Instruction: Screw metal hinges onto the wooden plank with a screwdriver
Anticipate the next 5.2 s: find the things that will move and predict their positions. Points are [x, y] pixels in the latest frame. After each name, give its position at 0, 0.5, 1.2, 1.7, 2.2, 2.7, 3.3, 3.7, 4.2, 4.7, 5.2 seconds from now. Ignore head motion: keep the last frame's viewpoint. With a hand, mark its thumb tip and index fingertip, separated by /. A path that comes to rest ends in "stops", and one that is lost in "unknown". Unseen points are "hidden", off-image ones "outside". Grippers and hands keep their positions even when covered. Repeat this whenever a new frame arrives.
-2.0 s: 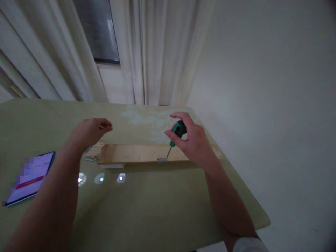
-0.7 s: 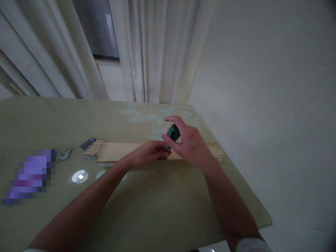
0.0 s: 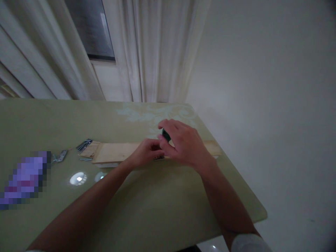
green-handled screwdriver: [165, 137] [170, 137] [169, 138] [168, 138] [171, 137] [167, 134] [170, 134] [172, 135] [171, 134] stops
left hand: [168, 154]/[164, 156] [169, 154]/[170, 156] [169, 153]/[168, 156] [169, 153]/[170, 156] [168, 151]/[167, 154] [169, 152]/[169, 155] [169, 151]/[166, 152] [170, 151]/[167, 151] [165, 162]/[161, 153] [159, 159]/[161, 160] [158, 158]/[160, 161]
right hand: [161, 134]/[160, 131] [160, 134]/[164, 131] [161, 136]/[165, 133] [164, 135]/[161, 128] [162, 132]/[167, 130] [164, 133]/[161, 123] [160, 133]/[160, 117] [161, 133]/[162, 120] [159, 134]/[164, 122] [166, 130]/[159, 119] [162, 130]/[160, 118]

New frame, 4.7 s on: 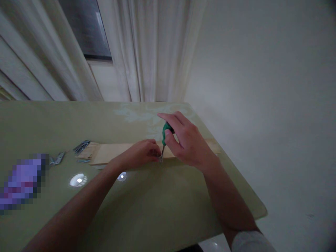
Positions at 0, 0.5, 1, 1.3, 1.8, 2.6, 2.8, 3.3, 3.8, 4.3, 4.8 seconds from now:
green-handled screwdriver: [166, 135] [166, 134] [166, 134] [164, 132] [167, 132] [166, 129] [166, 130] [176, 126] stops
left hand: [157, 159]/[160, 160] [156, 158]/[159, 161] [164, 150]/[165, 152] [164, 151]/[164, 154] [166, 151]/[165, 150] [167, 149]/[165, 149] [167, 151]/[166, 150] [163, 156]/[166, 157] [162, 155]/[164, 154] [164, 157]/[165, 157] [163, 156]/[165, 158]
right hand: [162, 130]/[156, 118] [159, 130]/[157, 117] [158, 133]/[156, 116] [160, 135]/[157, 122] [157, 132]/[160, 117] [158, 133]/[159, 114] [158, 133]/[158, 114] [168, 125]/[169, 106] stops

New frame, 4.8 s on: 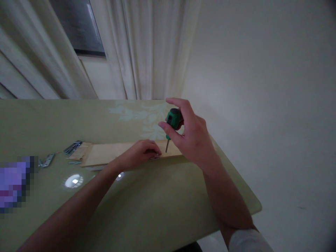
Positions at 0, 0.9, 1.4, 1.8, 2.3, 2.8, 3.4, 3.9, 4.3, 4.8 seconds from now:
green-handled screwdriver: [173, 124] [166, 131] [166, 132] [167, 132] [168, 131] [173, 130] [190, 138] [207, 141] [204, 142] [210, 141]
small metal hinge: [154, 157] [152, 153] [153, 153] [153, 154] [153, 152] [150, 151] [150, 151] [151, 152] [148, 155] [70, 146]
left hand: [160, 155]/[161, 157] [154, 147]/[156, 149] [153, 148]/[153, 150] [154, 149]/[156, 151] [151, 149]/[155, 151] [80, 132]/[81, 136] [90, 141]/[94, 139] [149, 154]/[153, 149] [145, 156]/[147, 152] [68, 144]/[70, 142]
right hand: [162, 124]/[166, 103] [156, 134]/[161, 128] [155, 135]/[161, 128] [156, 134]/[162, 128] [156, 134]/[162, 127] [159, 127]/[167, 121] [197, 137]/[204, 142] [212, 137]/[210, 141] [209, 139]/[208, 141] [212, 142]/[207, 138]

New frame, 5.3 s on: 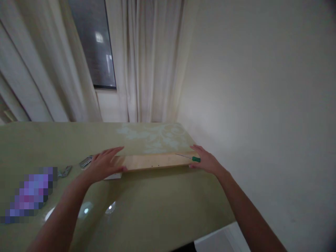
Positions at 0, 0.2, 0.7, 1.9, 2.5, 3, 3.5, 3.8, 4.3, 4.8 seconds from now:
green-handled screwdriver: [193, 159] [192, 159] [176, 150] [167, 168] [117, 137] [74, 156] [82, 159] stops
long wooden plank: [152, 161] [155, 161] [138, 168] [119, 159] stops
left hand: [121, 163]/[120, 148] [123, 175]/[129, 153] [104, 193]/[110, 167] [160, 173]/[157, 166] [117, 145]/[116, 143] [85, 149]/[81, 146] [89, 160]/[78, 161] [96, 155]/[76, 161] [107, 138]/[109, 141] [178, 172]/[179, 182]
right hand: [190, 166]/[189, 149] [195, 169]/[187, 152] [176, 154]/[174, 149] [167, 159]/[157, 158] [163, 166]/[156, 156] [160, 165]/[155, 159] [161, 162]/[155, 161] [161, 162]/[155, 161] [154, 171]/[164, 176] [153, 186]/[154, 180]

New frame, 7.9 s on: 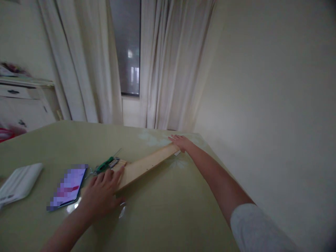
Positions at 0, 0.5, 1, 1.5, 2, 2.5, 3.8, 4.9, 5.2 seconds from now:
long wooden plank: [141, 167] [140, 167] [165, 174] [175, 169] stops
small metal hinge: [114, 162] [114, 162] [114, 162] [114, 162] [114, 162] [115, 162] [180, 150] [187, 150] [187, 146]
left hand: [120, 193]/[121, 168] [106, 204]/[114, 173] [124, 199]/[136, 172] [135, 178]/[145, 163] [129, 149]/[123, 147] [113, 160]/[111, 162] [178, 149]/[178, 149] [186, 149]/[183, 151] [184, 154]/[184, 155]
right hand: [172, 148]/[170, 142] [174, 151]/[172, 147] [211, 176]/[202, 163] [217, 178]/[216, 172] [195, 182]/[191, 157] [149, 209]/[155, 206] [182, 145]/[182, 143] [188, 148]/[188, 150] [188, 149]/[185, 151]

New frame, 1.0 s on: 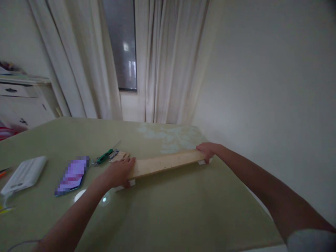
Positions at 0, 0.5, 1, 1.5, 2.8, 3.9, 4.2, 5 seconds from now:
long wooden plank: [162, 163] [172, 159] stops
small metal hinge: [113, 155] [113, 155] [113, 155] [115, 153] [173, 138] [180, 138] [180, 134] [174, 168]
left hand: [124, 186]/[135, 162] [135, 168]/[144, 154] [128, 141]/[122, 140] [113, 152]/[111, 154] [171, 137]/[172, 138] [180, 138]/[177, 140] [177, 143]/[178, 144] [171, 167]/[171, 170]
right hand: [206, 165]/[198, 154] [212, 167]/[211, 161] [190, 170]/[187, 148] [147, 194]/[153, 191] [175, 133]/[176, 133] [181, 137]/[181, 139] [180, 136]/[178, 139] [176, 164]/[175, 173]

